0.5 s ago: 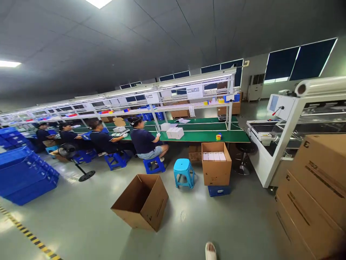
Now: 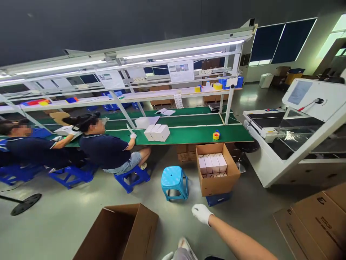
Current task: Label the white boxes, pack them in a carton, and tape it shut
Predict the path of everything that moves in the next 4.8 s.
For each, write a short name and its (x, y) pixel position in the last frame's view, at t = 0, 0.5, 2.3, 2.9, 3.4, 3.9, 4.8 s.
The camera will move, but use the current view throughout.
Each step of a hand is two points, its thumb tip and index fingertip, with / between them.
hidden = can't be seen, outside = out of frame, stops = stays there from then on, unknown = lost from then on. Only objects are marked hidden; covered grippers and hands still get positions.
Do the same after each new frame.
white product box: (163, 133) (163, 133) (163, 133) (168, 127) (172, 121) stops
white product box: (157, 132) (157, 132) (157, 132) (169, 127) (175, 124) stops
white product box: (150, 132) (150, 132) (148, 130) (171, 125) (177, 123) stops
barcode label sheet: (178, 100) (178, 100) (178, 100) (178, 100) (178, 100) (172, 107) (162, 117)
right hand: (192, 212)/(192, 215) (177, 165)/(178, 167) (162, 119)/(165, 121) (171, 121)/(172, 124) (178, 103)/(180, 104) (174, 89)/(175, 89) (161, 111)/(163, 113)

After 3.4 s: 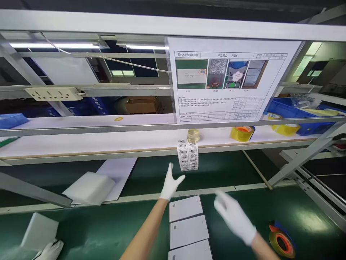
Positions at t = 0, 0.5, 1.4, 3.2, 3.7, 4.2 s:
white product box: (190, 253) (190, 253) (190, 253) (178, 259) (180, 259) outside
barcode label sheet: (188, 156) (183, 193) outside (146, 241) (150, 247) (139, 246)
left hand: (184, 174)/(170, 163) (185, 205)/(185, 195) outside outside/(151, 235) (164, 258)/(149, 240) (166, 258)/(153, 236)
right hand: (214, 203)/(213, 194) (191, 135)/(193, 133) outside/(156, 244) (188, 239)/(190, 247) (187, 240)/(190, 249) (188, 243)/(190, 251)

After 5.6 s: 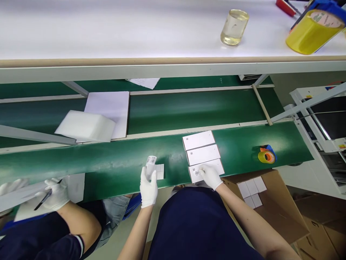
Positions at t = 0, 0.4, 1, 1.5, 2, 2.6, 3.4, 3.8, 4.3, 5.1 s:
barcode label sheet: (154, 168) (153, 169) (154, 167) (169, 159) (177, 171) (176, 164) (162, 158) (163, 161) (162, 160) (164, 164)
barcode sticker: hidden hidden hidden hidden hidden (182, 160) (195, 155) stops
left hand: (154, 170)/(143, 167) (153, 171)/(142, 168) (154, 169)/(143, 165) (166, 166)/(164, 160) (176, 173)/(173, 162) (176, 168)/(174, 160) (158, 160)/(157, 157) (157, 159)/(157, 156) (157, 159)/(158, 156) (159, 161)/(160, 158)
right hand: (201, 170)/(201, 173) (201, 170)/(201, 174) (196, 179)/(198, 164) (209, 170)/(209, 162) (186, 167)/(182, 164) (186, 163)/(182, 163) (198, 152)/(196, 154) (198, 152)/(196, 154) (198, 152)/(196, 155) (192, 165)/(195, 151)

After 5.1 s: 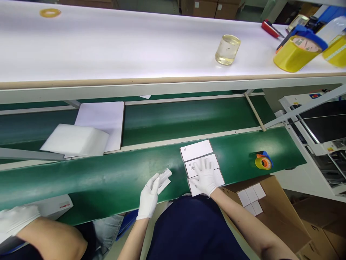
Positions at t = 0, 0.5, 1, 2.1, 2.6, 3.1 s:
barcode label sheet: (163, 180) (177, 179) (173, 189) (164, 170) stops
left hand: (157, 178)/(158, 174) (175, 187)/(169, 172) (173, 187)/(173, 179) (160, 172)/(159, 169) stops
right hand: (191, 179)/(194, 163) (185, 180)/(183, 165) (177, 181)/(173, 182) (190, 147)/(190, 150) unknown

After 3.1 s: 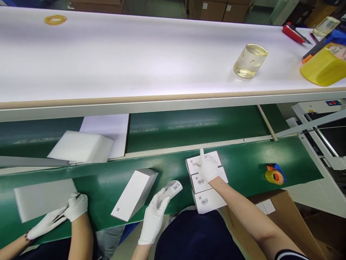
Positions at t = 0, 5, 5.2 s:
barcode label sheet: (170, 191) (172, 170) (172, 170)

